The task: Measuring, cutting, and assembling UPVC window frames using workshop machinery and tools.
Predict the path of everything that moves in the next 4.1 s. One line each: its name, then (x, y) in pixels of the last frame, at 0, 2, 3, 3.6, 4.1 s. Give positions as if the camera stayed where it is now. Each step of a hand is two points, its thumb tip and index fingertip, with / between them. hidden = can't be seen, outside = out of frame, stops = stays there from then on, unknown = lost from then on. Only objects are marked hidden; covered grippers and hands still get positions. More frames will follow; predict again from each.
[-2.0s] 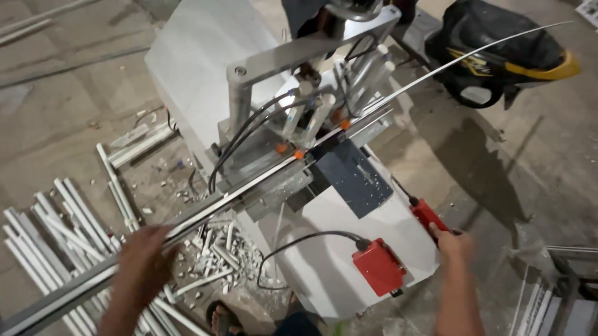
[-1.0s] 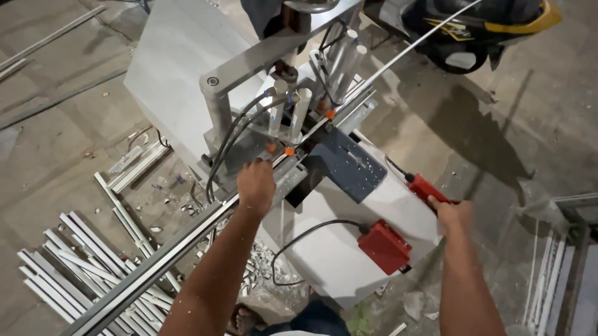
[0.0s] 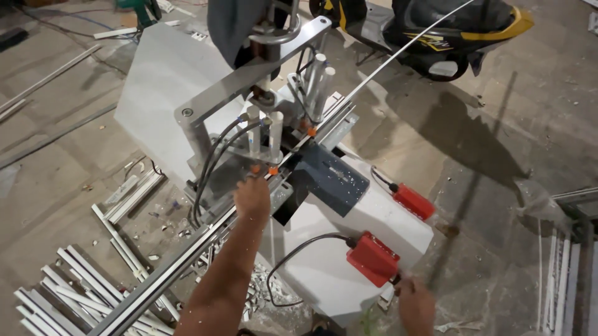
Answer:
long white glazing bead: (220, 227) (478, 223) (545, 223) outside outside
left hand: (260, 188)/(260, 187) (375, 242)/(381, 237) (568, 175)/(553, 177) outside outside
right hand: (402, 278)/(399, 282) (422, 276)/(434, 261) (527, 315)/(526, 315) outside outside

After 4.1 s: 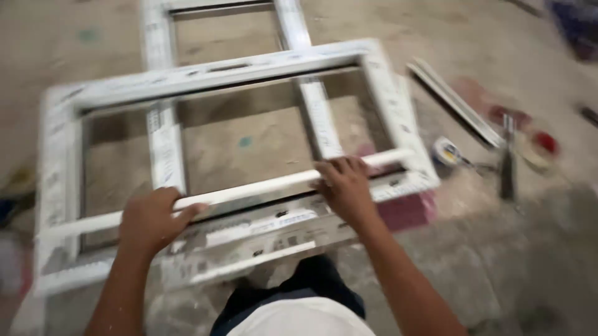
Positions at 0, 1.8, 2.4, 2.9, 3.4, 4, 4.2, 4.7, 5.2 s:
long white glazing bead: (238, 193) (279, 198) (244, 195) stops
short white glazing bead: (409, 112) (342, 151) (159, 190) (143, 188) (141, 183) (132, 173) (138, 182) (119, 198) (118, 187)
left hand: (206, 208)/(179, 208) (239, 262)/(220, 244) (167, 254)/(167, 248) (159, 243)/(130, 232) (154, 234)/(134, 223) (164, 238)/(146, 221) (170, 250)/(162, 225) (128, 251)/(158, 249) (155, 229)/(138, 224)
right hand: (313, 188)/(318, 170) (354, 193)/(347, 198) (165, 182)/(174, 156) (150, 178)/(163, 151) (143, 138)/(144, 136) (132, 216)/(127, 208) (127, 228)/(128, 221) (125, 248)/(125, 245) (114, 148)/(124, 143)

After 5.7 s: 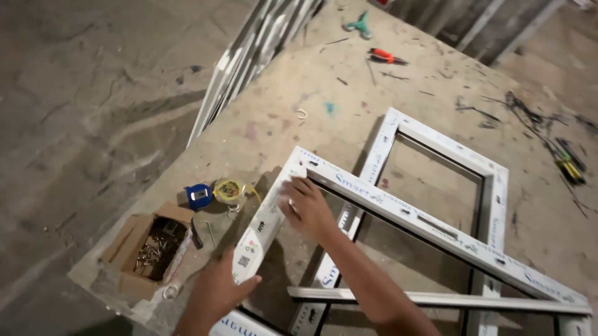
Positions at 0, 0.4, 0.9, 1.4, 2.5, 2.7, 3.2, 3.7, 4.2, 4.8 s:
long white glazing bead: (439, 301) (487, 316) outside outside outside outside (455, 334) (443, 325) (437, 313) (430, 307)
short white glazing bead: (268, 231) (292, 182) stops
left hand: (257, 280)/(233, 250) (314, 276)/(301, 241) (364, 310)/(365, 302) (317, 297)/(301, 279) (333, 280)/(315, 262) (346, 279)/(325, 257) (350, 283)/(328, 264) (346, 283)/(328, 269) (342, 280)/(325, 267) (337, 318)/(334, 259)
right hand: (283, 201)/(284, 193) (437, 306)/(445, 290) outside outside outside outside (448, 334)/(444, 332) (447, 334)/(442, 332) (444, 320)/(442, 322) (452, 322)/outside

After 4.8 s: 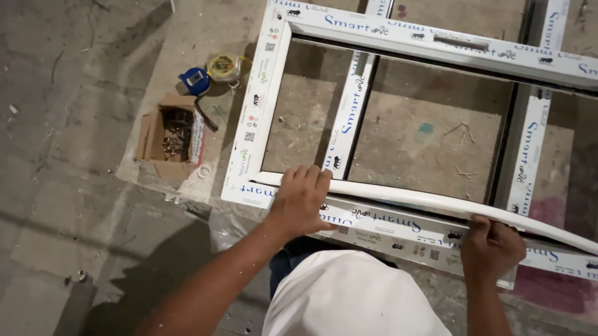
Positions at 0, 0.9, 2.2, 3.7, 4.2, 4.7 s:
long white glazing bead: (425, 200) (438, 231) (414, 182) (377, 202) (409, 210) (363, 184)
large white UPVC window frame: (435, 131) (435, 131) (457, 122) (396, 145) (452, 154) (395, 111)
left hand: (339, 230)/(326, 175) (399, 270)/(385, 212) (494, 253)/(479, 200) (427, 249)/(412, 214) (433, 255)/(418, 206) (398, 224)/(382, 182)
right hand: (483, 215)/(478, 232) (481, 240)/(500, 230) outside outside outside outside/(581, 251)

